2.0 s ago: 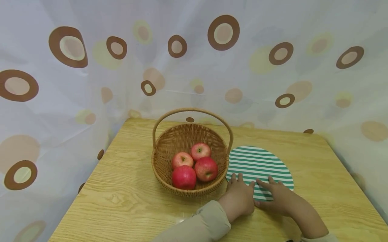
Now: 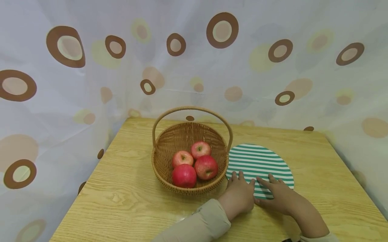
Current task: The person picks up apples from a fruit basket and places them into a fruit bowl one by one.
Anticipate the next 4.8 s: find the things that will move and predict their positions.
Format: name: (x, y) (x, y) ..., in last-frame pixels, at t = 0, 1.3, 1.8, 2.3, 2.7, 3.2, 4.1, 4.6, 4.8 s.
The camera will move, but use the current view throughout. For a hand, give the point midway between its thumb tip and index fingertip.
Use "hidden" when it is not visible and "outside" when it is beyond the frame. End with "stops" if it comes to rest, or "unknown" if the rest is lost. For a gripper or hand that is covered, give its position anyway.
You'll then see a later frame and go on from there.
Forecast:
left hand: (258, 187) (256, 190) (256, 199) (261, 200) (256, 189) (239, 176) (195, 160) (185, 161) (184, 161)
right hand: (257, 185) (258, 186) (259, 180) (258, 176) (256, 173) (247, 171) (235, 170) (227, 168) (224, 168)

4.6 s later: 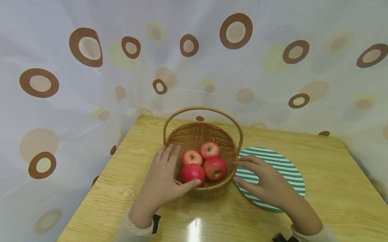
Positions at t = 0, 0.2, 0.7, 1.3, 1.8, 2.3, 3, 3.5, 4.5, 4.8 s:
left hand: (195, 161) (193, 160) (195, 165) (194, 173) (192, 172) (192, 174) (191, 177) stops
right hand: (236, 170) (234, 170) (229, 170) (226, 169) (222, 166) (219, 162) (214, 162) (214, 165) stops

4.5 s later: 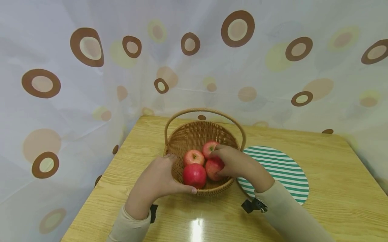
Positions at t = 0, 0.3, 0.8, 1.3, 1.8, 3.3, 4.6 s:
red apple with yellowish patches: (215, 169) (215, 169) (214, 165) (213, 162) (214, 157) (239, 161) (261, 159)
right hand: (217, 166) (216, 166) (215, 162) (216, 161) (219, 159) (242, 161) (263, 154)

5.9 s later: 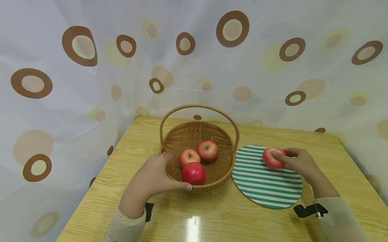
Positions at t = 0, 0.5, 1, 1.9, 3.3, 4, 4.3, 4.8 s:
right hand: (280, 151) (282, 151) (282, 151) (285, 151) (280, 142) (267, 145) (262, 146) (254, 152)

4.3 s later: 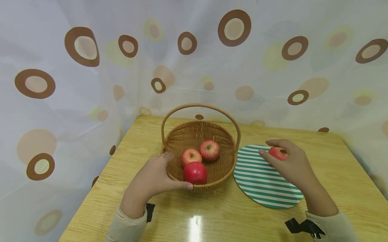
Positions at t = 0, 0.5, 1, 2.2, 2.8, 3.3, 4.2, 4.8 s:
right hand: (265, 145) (255, 152) (246, 156) (230, 162) (220, 161) (214, 163) (202, 166) (198, 169)

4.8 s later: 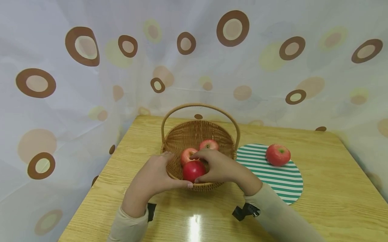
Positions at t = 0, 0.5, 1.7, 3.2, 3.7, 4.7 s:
deep red apple: (194, 171) (194, 172) (194, 173) (203, 155) (210, 152) (225, 151)
right hand: (198, 168) (197, 170) (197, 171) (207, 155) (216, 153) (231, 154)

